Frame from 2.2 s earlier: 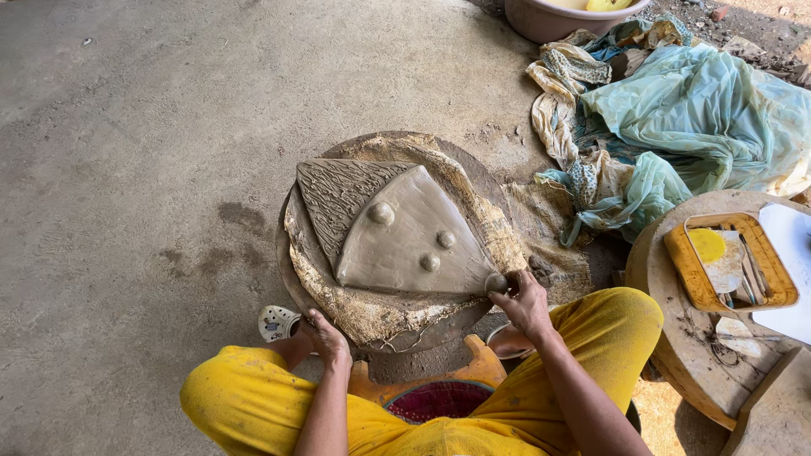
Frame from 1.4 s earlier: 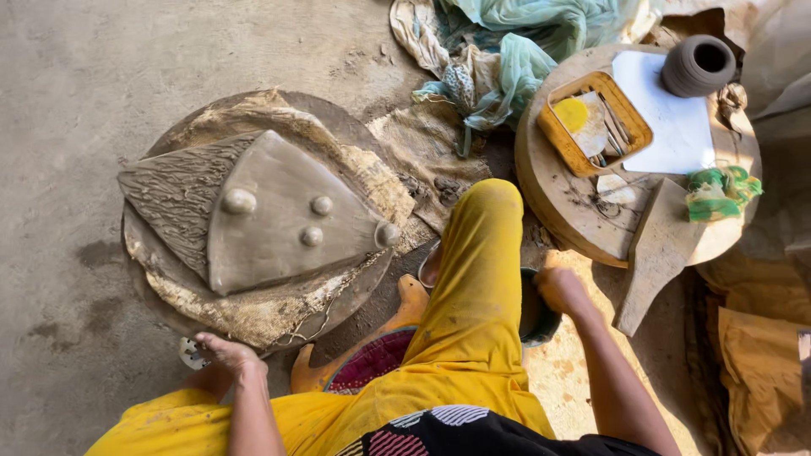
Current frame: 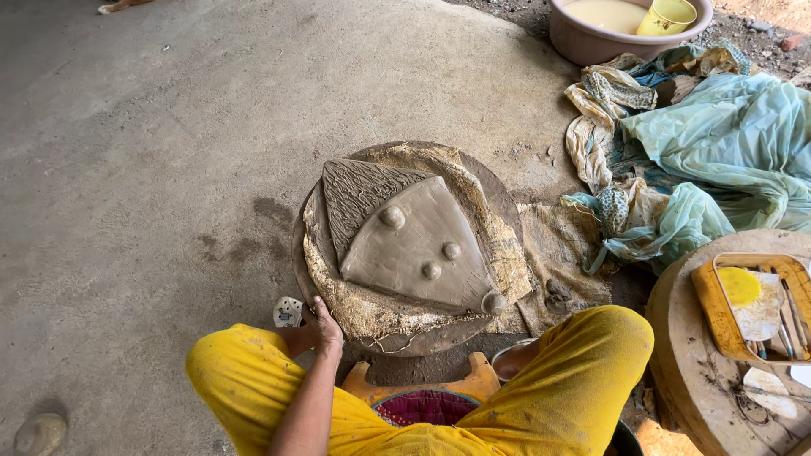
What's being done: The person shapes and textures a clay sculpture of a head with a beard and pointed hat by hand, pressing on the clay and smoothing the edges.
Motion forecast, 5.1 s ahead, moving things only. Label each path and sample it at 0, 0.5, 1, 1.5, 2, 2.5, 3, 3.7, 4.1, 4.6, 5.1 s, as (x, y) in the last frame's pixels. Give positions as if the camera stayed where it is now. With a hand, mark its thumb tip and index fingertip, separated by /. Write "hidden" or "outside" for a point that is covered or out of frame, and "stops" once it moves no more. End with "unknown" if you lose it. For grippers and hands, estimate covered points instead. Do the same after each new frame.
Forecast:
right hand: (558, 407)/(560, 416) (566, 410)/(570, 421) (584, 400)/(588, 414) (700, 389)/(712, 403) (474, 319)/(498, 264) (460, 325)/(484, 270) (454, 316)/(480, 257) (448, 307)/(466, 240) (450, 330)/(455, 263) (440, 305)/(452, 238) (444, 331)/(438, 261)

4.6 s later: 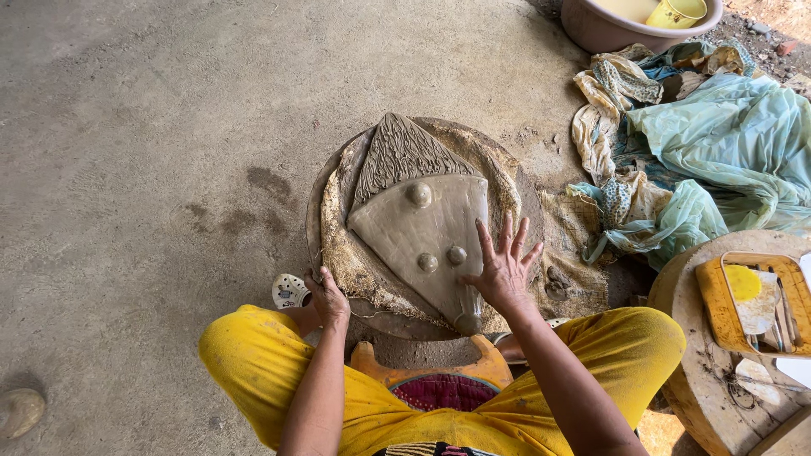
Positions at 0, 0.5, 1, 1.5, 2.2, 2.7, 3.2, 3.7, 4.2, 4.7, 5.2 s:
right hand: (461, 289)/(479, 222) (465, 316)/(464, 245) (447, 286)/(454, 221) (463, 314)/(452, 248) (459, 323)/(438, 253) (445, 308)/(428, 237) (454, 329)/(426, 257) (436, 313)/(420, 238) (456, 328)/(446, 247) (458, 311)/(468, 233) (466, 311)/(486, 236)

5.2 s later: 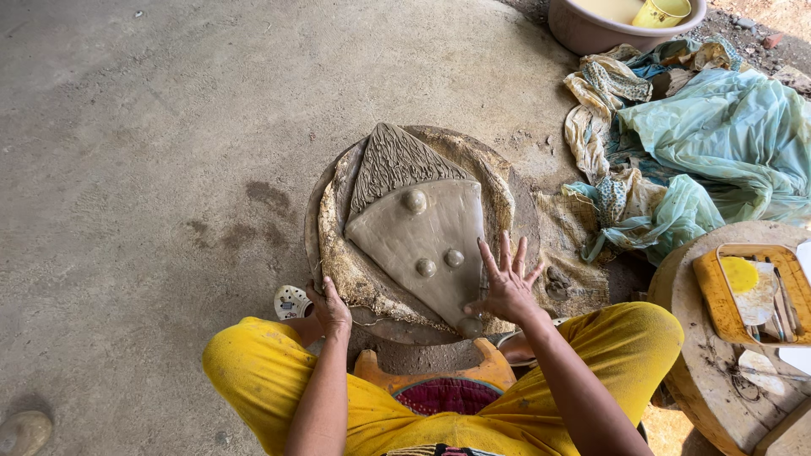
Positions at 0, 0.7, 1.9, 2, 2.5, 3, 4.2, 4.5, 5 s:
left hand: (326, 278)/(310, 279) (326, 277)/(309, 280) (329, 279)/(310, 282) (329, 279)/(311, 282) (328, 279)/(312, 284) (328, 280)/(312, 285) (329, 286)/(313, 293) (327, 282)/(314, 288) (305, 286)/(307, 291)
right hand: (466, 314)/(483, 240) (475, 312)/(504, 251) (506, 314)/(490, 286) (500, 312)/(487, 288) (504, 329)/(487, 306) (496, 342)/(490, 313) (505, 325)/(487, 310) (497, 335)/(483, 327) (449, 315)/(464, 258)

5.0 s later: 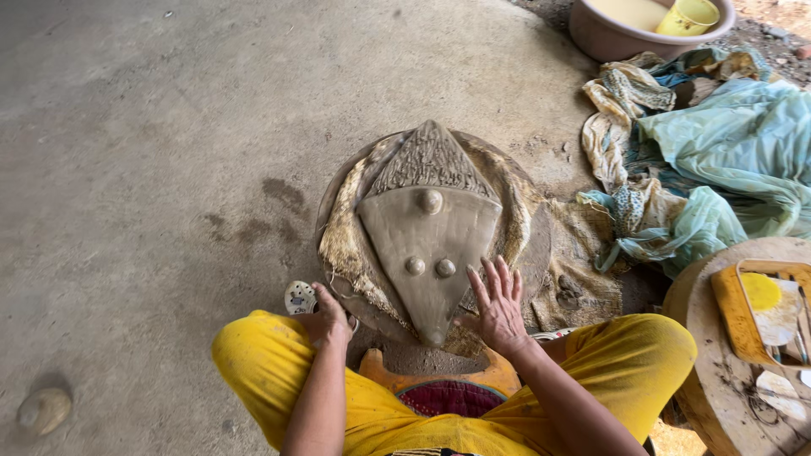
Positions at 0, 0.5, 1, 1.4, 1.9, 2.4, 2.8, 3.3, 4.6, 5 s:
left hand: (314, 285)/(316, 290) (333, 284)/(333, 286) (328, 284)/(333, 295) (301, 295)/(302, 310) (301, 282)/(306, 293) (328, 288)/(326, 297) (344, 292)/(342, 295) (344, 286)/(342, 293) (338, 281)/(330, 291) (339, 280)/(331, 291)
right hand: (454, 320)/(472, 264) (463, 280)/(467, 245) (456, 346)/(457, 338) (478, 378)/(468, 362) (489, 338)/(497, 316) (505, 284)/(520, 265) (494, 286)/(494, 276) (527, 272)/(576, 248) (547, 269)/(544, 255) (544, 262)/(547, 251)

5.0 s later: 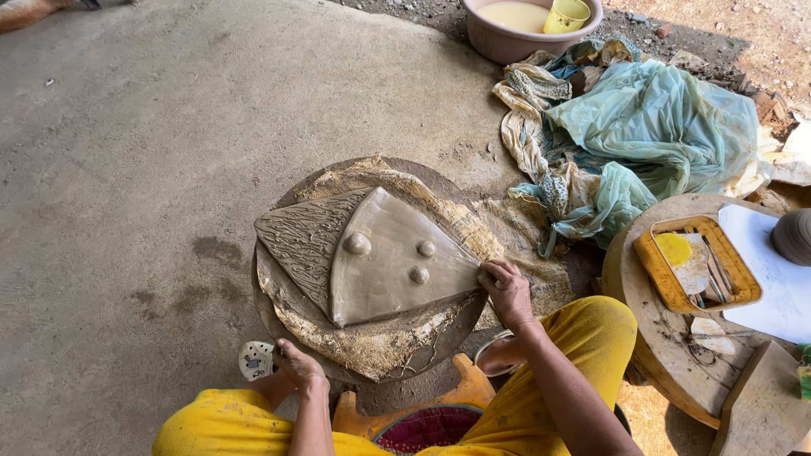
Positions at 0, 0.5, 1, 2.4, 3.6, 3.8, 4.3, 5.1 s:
left hand: (280, 339)/(275, 351) (281, 336)/(274, 347) (281, 335)/(277, 342) (278, 331)/(274, 338) (275, 331)/(271, 338) (277, 331)/(273, 337) (277, 331)/(275, 338) (268, 323)/(263, 330)
right hand: (481, 278)/(482, 266) (481, 286)/(480, 265) (482, 278)/(481, 267) (465, 311)/(481, 278) (476, 266)/(483, 279) (466, 279)/(478, 270) (475, 272)/(484, 272) (472, 292)/(489, 238)

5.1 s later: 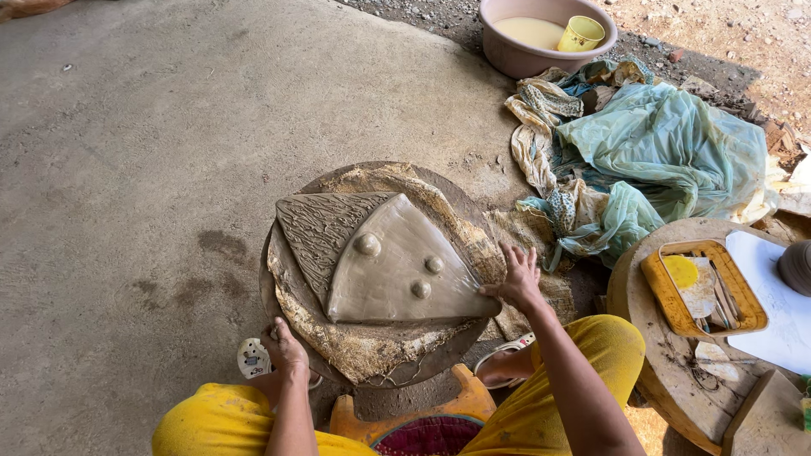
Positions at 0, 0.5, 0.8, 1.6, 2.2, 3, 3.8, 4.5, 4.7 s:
left hand: (277, 317)/(270, 325) (268, 308)/(261, 317) (268, 305)/(257, 316) (268, 308)/(261, 316) (269, 313)/(262, 321) (270, 313)/(263, 322) stops
right hand: (481, 296)/(500, 243) (454, 285)/(477, 226) (457, 291)/(475, 234) (490, 316)/(492, 318) (479, 326)/(487, 310) (477, 336)/(478, 318) (439, 325)/(472, 294) (431, 332)/(456, 294) (439, 356)/(466, 314)

